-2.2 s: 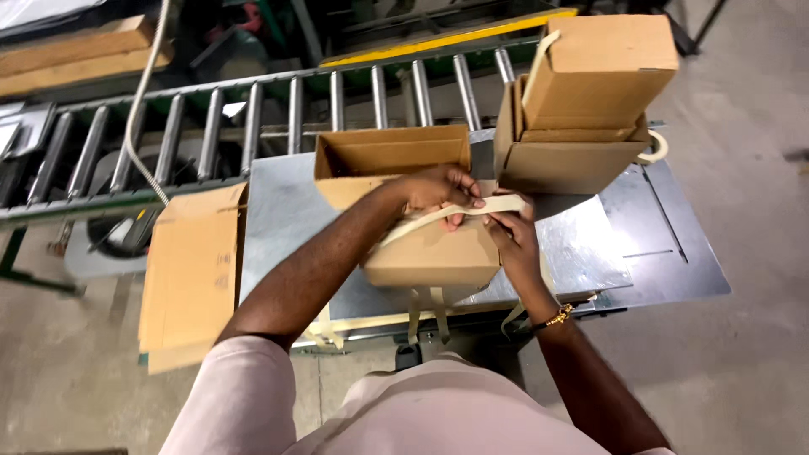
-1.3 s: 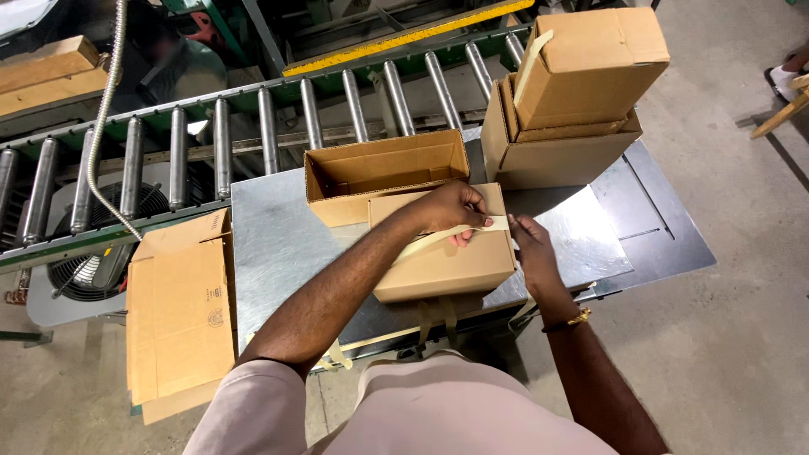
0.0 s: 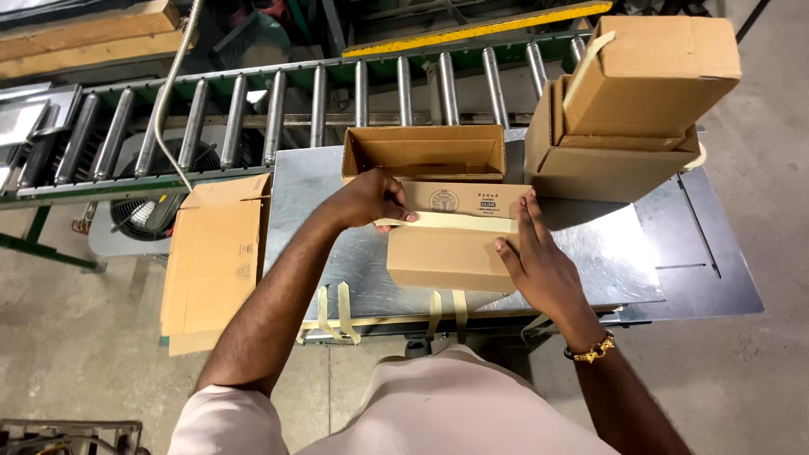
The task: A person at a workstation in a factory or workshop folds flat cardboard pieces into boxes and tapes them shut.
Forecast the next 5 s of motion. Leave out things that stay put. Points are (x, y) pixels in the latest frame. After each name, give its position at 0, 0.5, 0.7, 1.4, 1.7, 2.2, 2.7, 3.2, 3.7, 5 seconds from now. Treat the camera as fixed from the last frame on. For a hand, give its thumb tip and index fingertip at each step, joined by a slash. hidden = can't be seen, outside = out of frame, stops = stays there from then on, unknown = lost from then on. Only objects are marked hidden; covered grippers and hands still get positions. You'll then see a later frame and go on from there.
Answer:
wide brown cardboard box: (455, 238) (455, 236) (458, 235) (458, 236) (465, 236) (463, 233) (475, 280) (468, 254) (469, 245) (469, 245)
long narrow cardboard box: (215, 262) (215, 262) (215, 262) (215, 262) (215, 262) (215, 262) (215, 262) (215, 262) (214, 262) (249, 294)
left hand: (411, 222)/(404, 215) (407, 224)/(395, 216) (399, 223)/(391, 212) (395, 231)/(391, 217) (408, 228)/(401, 231) (395, 232)/(395, 234) (365, 357)/(389, 286) (391, 256)/(393, 263) (276, 278)/(261, 279) (64, 322)/(63, 311)
right hand: (495, 244)/(516, 199) (495, 243)/(516, 200) (495, 244)/(517, 199) (496, 247)/(518, 201) (514, 258)/(535, 203) (503, 289)/(513, 251) (589, 222)/(529, 226) (534, 217)/(515, 229) (552, 263)/(544, 247) (304, 311)/(325, 229)

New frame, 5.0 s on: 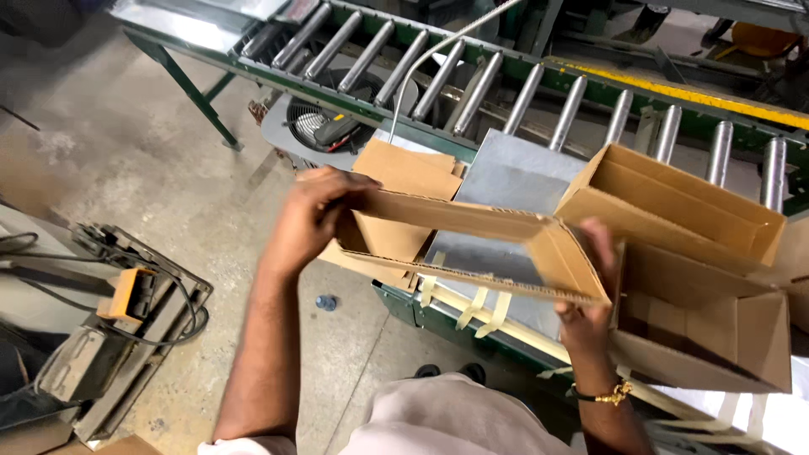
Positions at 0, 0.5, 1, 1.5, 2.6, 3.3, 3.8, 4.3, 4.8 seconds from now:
long narrow cardboard box: (468, 246) (486, 231) (511, 224) (508, 232) (503, 209) (491, 210) (478, 203) (488, 205) (497, 203)
long strip of masking tape: (767, 431) (767, 431) (767, 431) (767, 431) (767, 431) (767, 431) (767, 431) outside (553, 248)
left hand: (353, 196)/(367, 187) (403, 157)/(404, 147) (448, 170)/(466, 151) (456, 163)/(459, 165) (481, 199)/(496, 173) (511, 256)/(532, 187) (516, 247)/(530, 183) (520, 244)/(530, 181) (514, 198)/(530, 187)
right hand: (552, 295)/(609, 231) (561, 273)/(599, 235) (574, 256)/(595, 230) (544, 235)/(603, 232) (554, 227)/(567, 228) (521, 316)/(529, 304) (773, 453)/(761, 445) outside (564, 252)/(549, 230)

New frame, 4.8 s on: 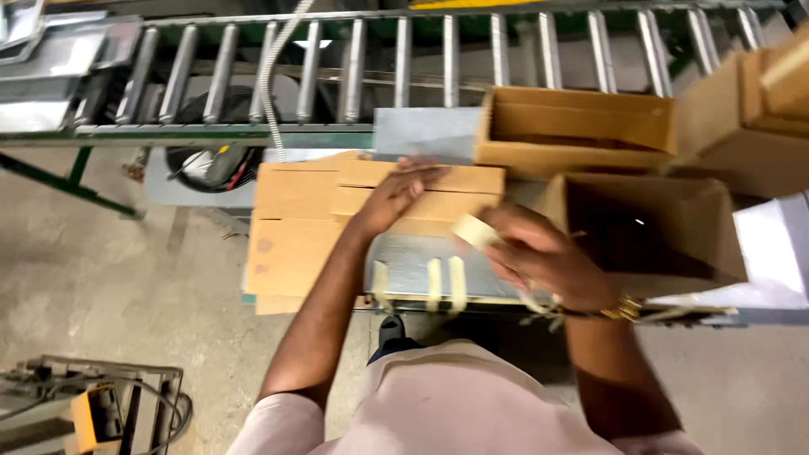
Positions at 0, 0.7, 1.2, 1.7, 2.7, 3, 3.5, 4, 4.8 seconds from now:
long strip of masking tape: (487, 240) (444, 204) (451, 199) (423, 184) (425, 185) (424, 185) (425, 190) (426, 186) (432, 193)
left hand: (431, 194)/(444, 171) (397, 154)/(395, 153) (415, 170)/(415, 176) (366, 171)/(365, 162) (353, 181)/(348, 183) (359, 188)/(349, 179) (387, 201)/(377, 185) (374, 199)/(366, 180) (380, 198)/(376, 179)
right hand: (497, 246)/(475, 227) (436, 189)/(434, 176) (452, 183)/(447, 173) (434, 184)/(434, 168) (428, 179)/(446, 166) (429, 176)/(446, 165) (465, 194)/(480, 175) (501, 183)/(514, 185) (525, 198)/(527, 207)

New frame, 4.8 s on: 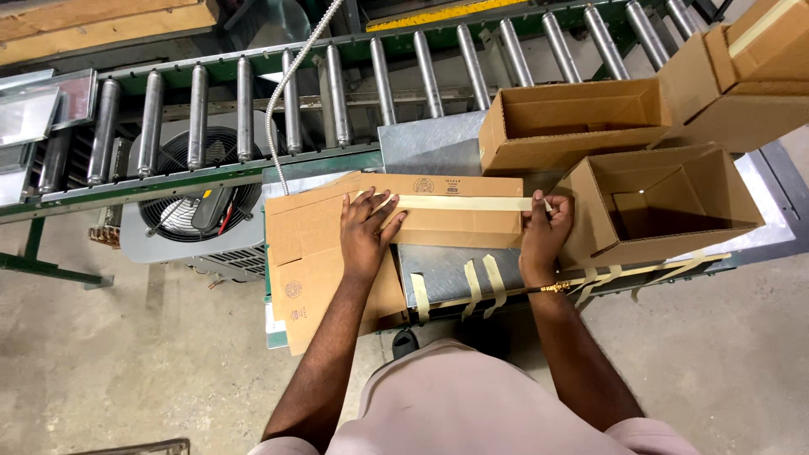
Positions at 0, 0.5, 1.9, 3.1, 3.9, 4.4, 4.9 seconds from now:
wide brown cardboard box: (657, 206) (657, 206) (657, 206) (657, 206) (629, 238) (632, 230) (632, 230)
long narrow cardboard box: (445, 210) (440, 210) (439, 210) (548, 232) outside (678, 177) (666, 179)
long strip of masking tape: (455, 202) (448, 203) (441, 203) (575, 232) outside (744, 145) hidden
left hand: (405, 215)/(398, 198) (405, 216)/(399, 199) (392, 210)/(359, 195) (497, 378)/(459, 237) (807, 263)/outside (714, 218)/(728, 135) (314, 307)/(286, 330)
right hand: (541, 192)/(544, 200) (528, 198)/(528, 204) (513, 207)/(511, 211) (632, 257)/(673, 220) (740, 237)/(747, 207) (740, 247)/(766, 215) (543, 311)/(537, 298)

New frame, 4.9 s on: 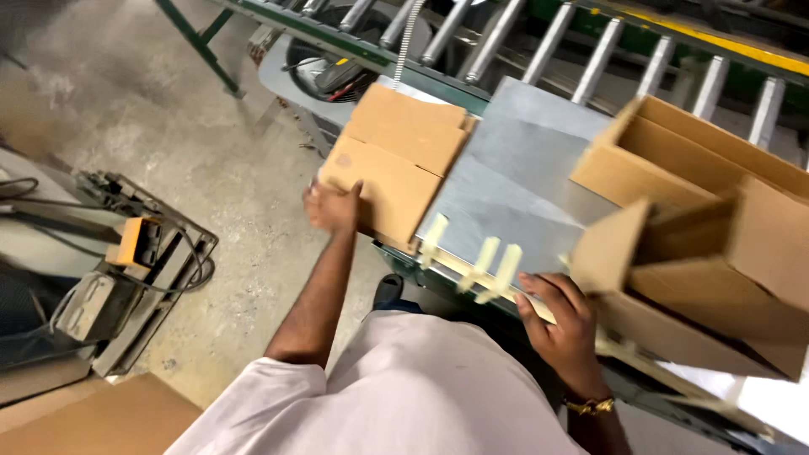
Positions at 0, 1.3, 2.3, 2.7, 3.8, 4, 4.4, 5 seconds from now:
squarish brown cardboard box: (394, 162) (472, 97) (506, 99) (516, 98) (498, 116) (496, 116) (503, 115) (505, 119)
short strip of masking tape: (504, 272) (504, 272) (504, 272) (504, 272) (548, 140) (537, 144) (503, 144) (567, 141)
left hand: (356, 183)/(326, 184) (437, 143)/(466, 88) (498, 184)/(519, 113) (514, 179)/(525, 112) (510, 102)/(520, 106) (521, 98)/(514, 99) (491, 87)/(483, 83) (542, 82)/(546, 77)
right hand: (525, 295)/(529, 282) (588, 186)/(629, 174) (546, 179)/(550, 171) (512, 303)/(513, 299) (551, 130)/(545, 125) (533, 130)/(526, 127) (561, 108)/(549, 103) (590, 78)/(542, 116)

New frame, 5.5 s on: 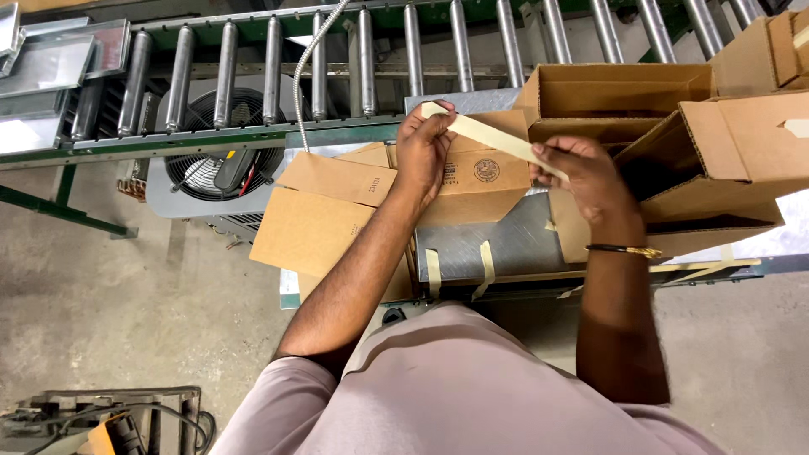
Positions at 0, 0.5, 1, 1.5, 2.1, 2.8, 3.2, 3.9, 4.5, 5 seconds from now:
squarish brown cardboard box: (474, 171) (476, 172) (476, 169) (470, 169) (465, 164) (469, 163) (474, 168) (481, 209) (578, 364) (801, 296)
short strip of masking tape: (493, 138) (482, 139) (478, 140) (468, 137) (455, 149) (464, 153) (472, 158) hidden hidden hidden
left hand: (453, 114)/(450, 106) (443, 125)/(441, 117) (445, 126)/(445, 115) (446, 125)/(445, 113) (417, 146)/(408, 160) (415, 159)/(412, 175) (414, 170)/(408, 182) (363, 249)/(412, 183) (531, 256)/(551, 224) outside/(760, 164)
right hand: (530, 148)/(529, 156) (526, 129)/(536, 134) (532, 128)/(529, 139) (479, 161)/(501, 121) (463, 170)/(470, 128) (470, 173)/(499, 123) (506, 185)/(535, 143) (611, 216)/(580, 165) (690, 264)/(681, 257) (730, 416)/(736, 368)

